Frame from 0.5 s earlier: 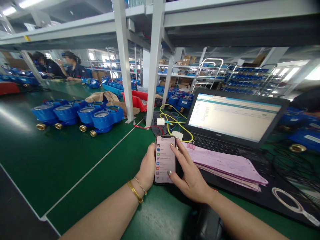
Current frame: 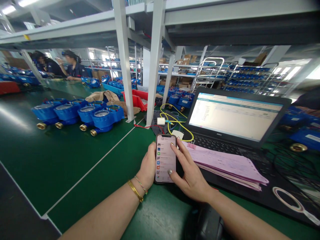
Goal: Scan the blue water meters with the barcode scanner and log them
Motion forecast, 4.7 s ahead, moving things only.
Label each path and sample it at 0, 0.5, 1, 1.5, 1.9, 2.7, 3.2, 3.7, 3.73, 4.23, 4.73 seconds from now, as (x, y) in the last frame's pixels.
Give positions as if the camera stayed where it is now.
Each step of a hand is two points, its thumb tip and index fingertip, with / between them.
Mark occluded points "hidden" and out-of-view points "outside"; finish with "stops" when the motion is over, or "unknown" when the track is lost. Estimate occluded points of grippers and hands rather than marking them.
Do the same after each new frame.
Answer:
black smartphone: (166, 159) (164, 157) (157, 152) (158, 152) (158, 152) (159, 153) (162, 155) (164, 156) (164, 156) (162, 155) (161, 155)
left hand: (155, 143)/(164, 148) (152, 140)/(162, 147) (146, 136)/(154, 139) (145, 138)/(156, 138) (145, 138)/(157, 138) (147, 138)/(156, 140) (151, 138)/(161, 141) (153, 140)/(163, 143) (153, 140)/(163, 143) (150, 138)/(161, 141) (149, 138)/(159, 140)
right hand: (172, 170)/(171, 145) (172, 171)/(173, 146) (171, 179)/(163, 168) (169, 185)/(159, 173) (172, 176)/(165, 164) (172, 174)/(164, 163) (169, 180)/(160, 166) (169, 180)/(160, 164) (168, 181)/(160, 163) (172, 175)/(165, 160) (172, 173)/(163, 161)

